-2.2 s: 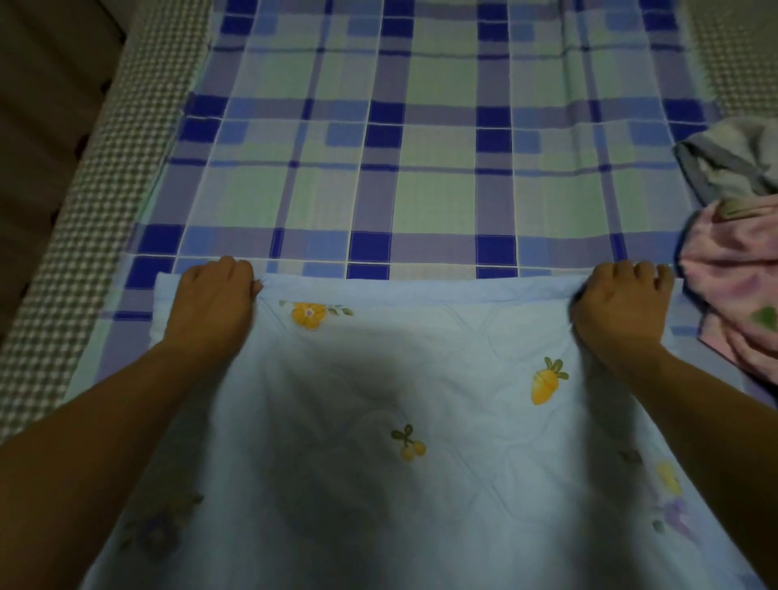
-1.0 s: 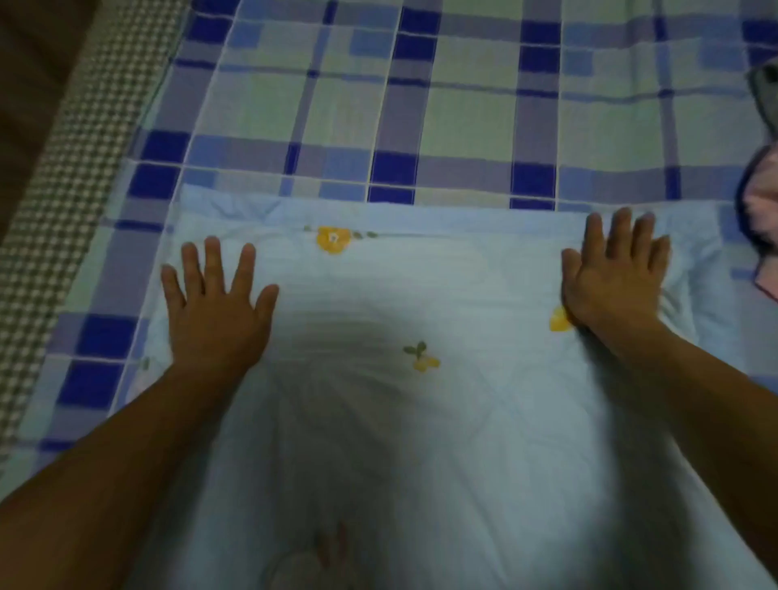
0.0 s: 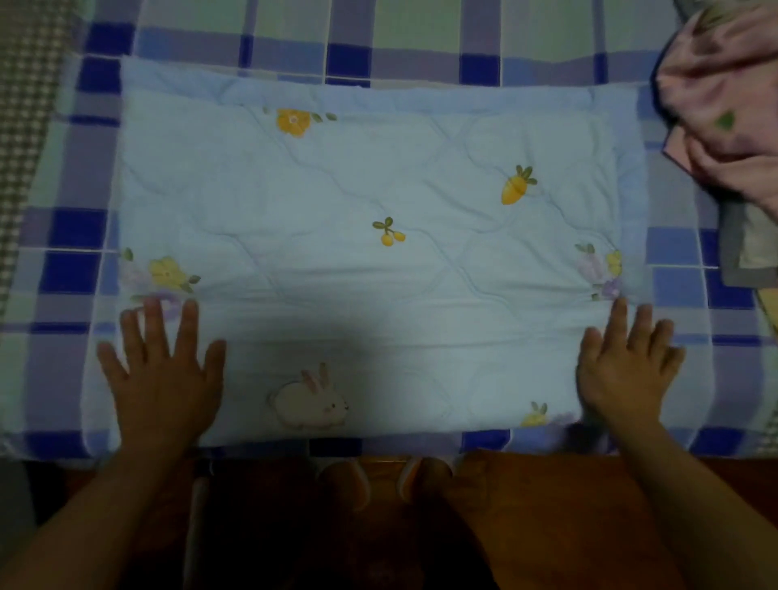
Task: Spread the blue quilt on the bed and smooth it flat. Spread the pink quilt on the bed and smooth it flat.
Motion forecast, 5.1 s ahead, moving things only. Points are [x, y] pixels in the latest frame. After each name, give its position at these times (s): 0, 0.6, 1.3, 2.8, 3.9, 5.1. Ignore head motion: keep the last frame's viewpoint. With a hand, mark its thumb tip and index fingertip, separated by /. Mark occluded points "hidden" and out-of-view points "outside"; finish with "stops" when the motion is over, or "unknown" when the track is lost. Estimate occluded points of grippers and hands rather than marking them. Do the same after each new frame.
light blue quilt: [383, 268] [383, 268] [378, 274] [546, 260] [455, 207] outside
left hand: [216, 347]/[183, 308] [191, 330]/[154, 299] [154, 329]/[139, 313] [558, 305]/[536, 256] [393, 309]/[303, 330] unknown
right hand: [595, 330]/[629, 301] [373, 173]/[397, 137] [386, 340]/[403, 300] [610, 146]/[632, 86] [481, 316]/[473, 308] outside

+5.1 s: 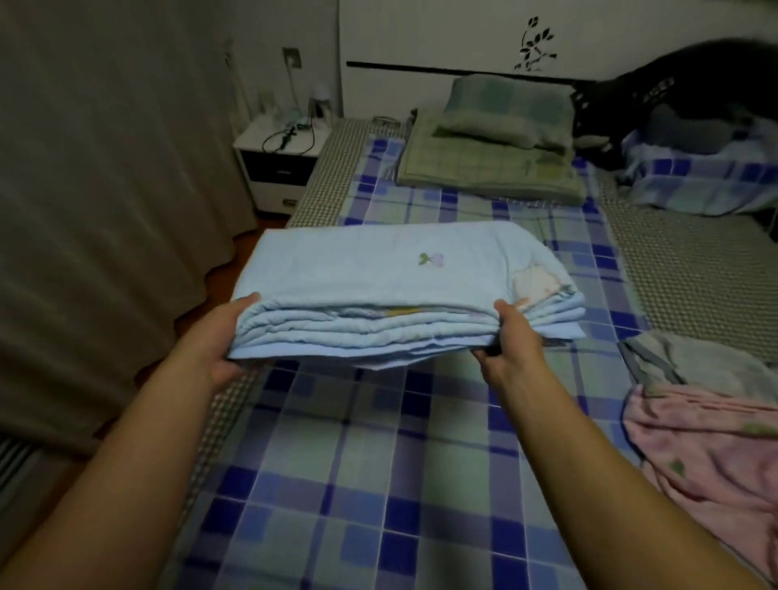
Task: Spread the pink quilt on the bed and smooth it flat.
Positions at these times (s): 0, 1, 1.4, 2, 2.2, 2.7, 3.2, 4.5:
light blue quilt: [401, 286] [485, 384] stops
pink floral quilt: [711, 462] [711, 462] [711, 462] outside outside outside outside outside
left hand: [281, 305]/[283, 315] [715, 565]/[721, 568] outside outside outside unknown
right hand: [490, 300]/[487, 304] outside outside outside outside unknown

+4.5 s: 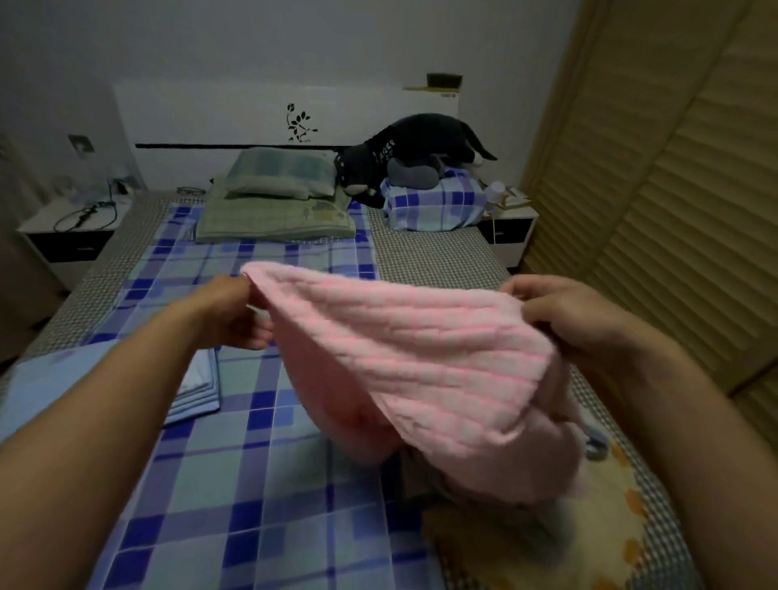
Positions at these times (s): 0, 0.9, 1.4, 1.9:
pink floral quilt: [432, 371] [422, 372] [397, 361] [434, 355]
left hand: [263, 287]/[269, 309] [370, 278]/[391, 288] [402, 222]/[427, 211] [447, 219]/[436, 148]
right hand: [519, 325]/[500, 310] [483, 245]/[485, 214] [454, 351]/[455, 340] [408, 172]/[431, 162]

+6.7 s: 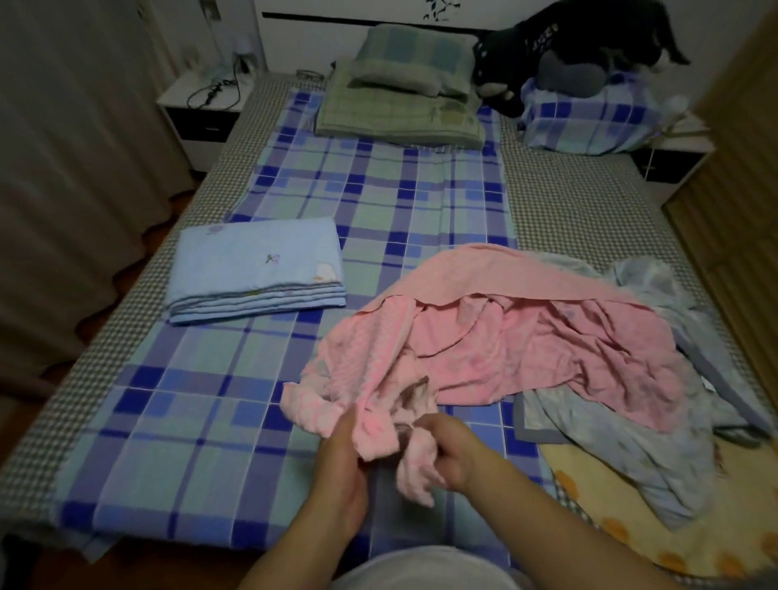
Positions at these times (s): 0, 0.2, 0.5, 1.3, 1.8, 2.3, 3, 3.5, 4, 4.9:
pink floral quilt: [486, 341] [473, 348] [457, 357] [458, 387] [449, 376] [465, 391] [486, 478] [590, 233] hidden [487, 425]

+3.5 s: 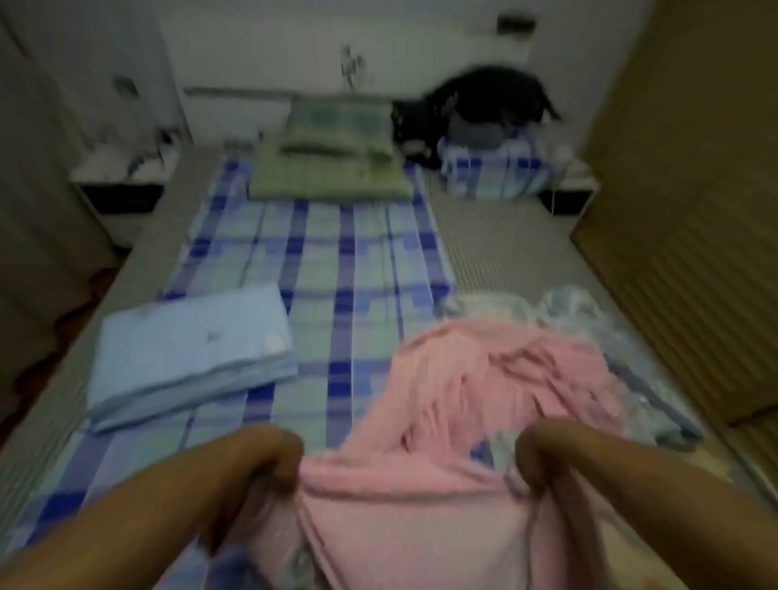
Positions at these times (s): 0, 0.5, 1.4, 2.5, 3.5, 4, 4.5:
pink floral quilt: [517, 327] hidden [461, 505] [481, 501] [496, 545] [420, 470] outside

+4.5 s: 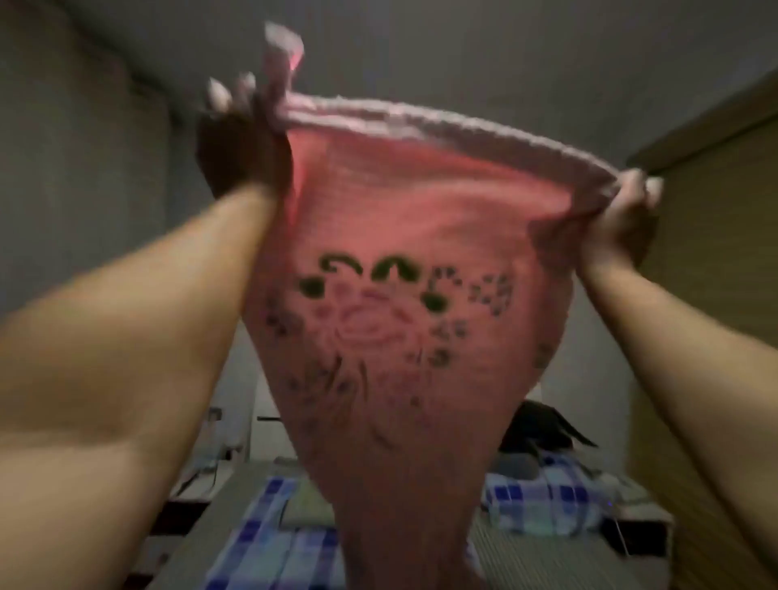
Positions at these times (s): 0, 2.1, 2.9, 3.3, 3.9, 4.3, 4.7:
pink floral quilt: [407, 316] [392, 388] outside outside hidden hidden outside
left hand: [269, 99]/[253, 87] [183, 262]/[165, 245] unknown
right hand: [589, 212]/[600, 208] [607, 337]/[628, 303] unknown

